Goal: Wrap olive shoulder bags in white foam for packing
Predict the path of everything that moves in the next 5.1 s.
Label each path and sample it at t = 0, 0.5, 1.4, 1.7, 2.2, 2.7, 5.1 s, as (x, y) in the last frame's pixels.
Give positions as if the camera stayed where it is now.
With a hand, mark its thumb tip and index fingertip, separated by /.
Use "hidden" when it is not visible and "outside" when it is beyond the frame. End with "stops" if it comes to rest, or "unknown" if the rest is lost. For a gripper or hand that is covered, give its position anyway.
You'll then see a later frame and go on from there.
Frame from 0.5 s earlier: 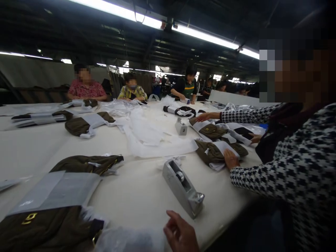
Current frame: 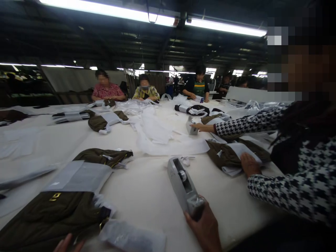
olive shoulder bag with white foam band: (74, 188) (74, 188) (79, 195) (71, 206) (75, 210) (79, 206) (123, 164)
grey tape dispenser: (184, 188) (172, 176) stops
long white foam strip: (134, 237) (134, 237) outside outside outside stops
small white foam piece: hidden hidden hidden (89, 235) (106, 234) (116, 221) hidden
right hand: (189, 210)/(199, 196) (171, 195)/(185, 185) outside/(119, 246) (99, 234)/(95, 234) (104, 228)/(98, 227) (122, 206)/(121, 209) unknown

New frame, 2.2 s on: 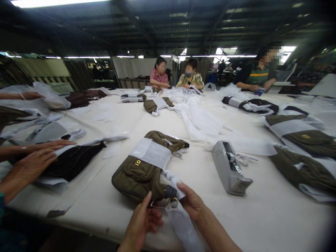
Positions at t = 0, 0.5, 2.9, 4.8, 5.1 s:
olive shoulder bag with white foam band: (146, 164) (148, 163) (173, 142) (143, 160) (143, 164)
small white foam piece: (176, 189) (184, 183) hidden (175, 187) (175, 192)
left hand: (152, 194)/(156, 205) (173, 197)/(176, 192) unknown
right hand: (177, 184)/(170, 182) (189, 174)/(187, 177) unknown

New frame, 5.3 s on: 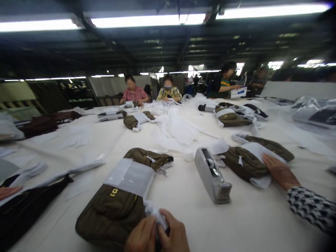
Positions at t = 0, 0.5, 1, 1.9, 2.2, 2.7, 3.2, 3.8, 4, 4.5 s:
small white foam piece: (159, 218) (158, 220) (171, 203) (189, 187) stops
left hand: (154, 226)/(158, 219) (145, 232)/(143, 213) (167, 241)/(162, 223) (160, 246)/(159, 227) unknown
right hand: (157, 222)/(159, 208) (164, 207)/(160, 213) (176, 202)/(175, 202) (219, 221)/(214, 217) (260, 192)/(255, 188) outside/(169, 238) (168, 229)/(167, 203) (161, 206)/(161, 209) (159, 212)/(159, 213) (155, 223)/(155, 222)

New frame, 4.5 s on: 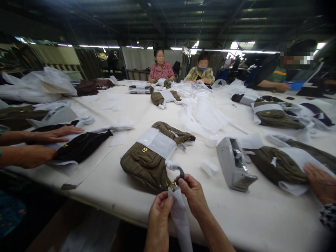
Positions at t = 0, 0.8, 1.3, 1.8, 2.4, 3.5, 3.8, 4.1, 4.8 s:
olive shoulder bag with white foam band: (152, 153) (154, 151) (154, 150) (155, 149) (153, 146) (149, 147) stops
long white foam strip: (180, 219) (158, 225) (172, 199) (161, 214) (169, 210) (149, 221) (150, 221) (148, 225) (160, 194)
left hand: (172, 196)/(169, 193) (166, 197)/(168, 195) (172, 199)/(174, 196) (171, 180)/(172, 172) (172, 172)/(171, 167) (166, 187)/(169, 180) (164, 187)/(168, 180) (165, 188)/(169, 180) (167, 194)/(170, 186)
right hand: (179, 181)/(178, 181) (181, 188)/(179, 193) (182, 184)/(186, 182) (178, 172)/(179, 167) (173, 171)/(171, 170) (173, 157)/(173, 170) (173, 180)/(179, 187) (177, 163)/(177, 175) (169, 167)/(170, 175)

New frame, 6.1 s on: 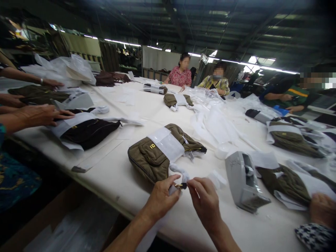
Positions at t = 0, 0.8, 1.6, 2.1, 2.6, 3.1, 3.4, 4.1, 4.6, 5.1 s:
long white foam strip: (150, 237) (154, 226) (161, 223) (163, 221) (168, 209) (165, 218) (165, 216) (163, 218) (167, 217) (171, 215)
small white foam piece: (217, 179) (217, 179) (217, 179) (217, 179) (217, 179) (200, 179) (186, 183) (180, 176) (179, 173) (179, 173)
left hand: (178, 191)/(181, 177) (178, 188)/(176, 180) (179, 188)/(177, 182) (179, 187)/(178, 181) (180, 185)/(176, 180) (180, 184)/(177, 181) (179, 184)/(178, 180) (180, 182)/(172, 167) (179, 181)/(171, 176) (179, 179)/(169, 172)
right hand: (191, 186)/(189, 183) (185, 170)/(180, 169) (180, 179)/(180, 169) (179, 185)/(178, 170) (227, 178)/(225, 175) (204, 181)/(206, 180) (183, 182)/(181, 179) (183, 179)/(182, 176) (183, 176)/(183, 171) (187, 175)/(185, 171)

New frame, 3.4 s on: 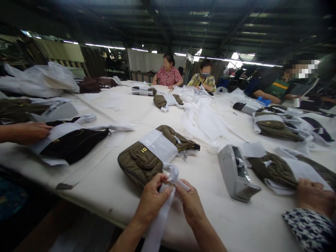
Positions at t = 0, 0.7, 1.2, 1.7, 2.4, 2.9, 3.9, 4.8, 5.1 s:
long white foam strip: (159, 223) (157, 225) (161, 224) (165, 220) (164, 221) (151, 220) (145, 219) (138, 224) (136, 228)
small white foam piece: (180, 184) (172, 178) (171, 175) (172, 175) (161, 171) (168, 173) (164, 174) (166, 179) (166, 178)
left hand: (172, 187)/(171, 183) (172, 185)/(164, 170) (172, 184)/(163, 179) (171, 182)/(161, 176) (170, 179)/(165, 169) (172, 185)/(171, 175) (170, 187)/(172, 176) (168, 190)/(172, 184) (169, 191)/(172, 187)
right hand: (176, 184)/(174, 181) (174, 181)/(175, 178) (175, 178)/(175, 173) (179, 177)/(177, 172) (182, 182)/(185, 180) (167, 196)/(168, 193) (176, 184)/(175, 186) (181, 200)/(175, 201) (177, 198)/(169, 200)

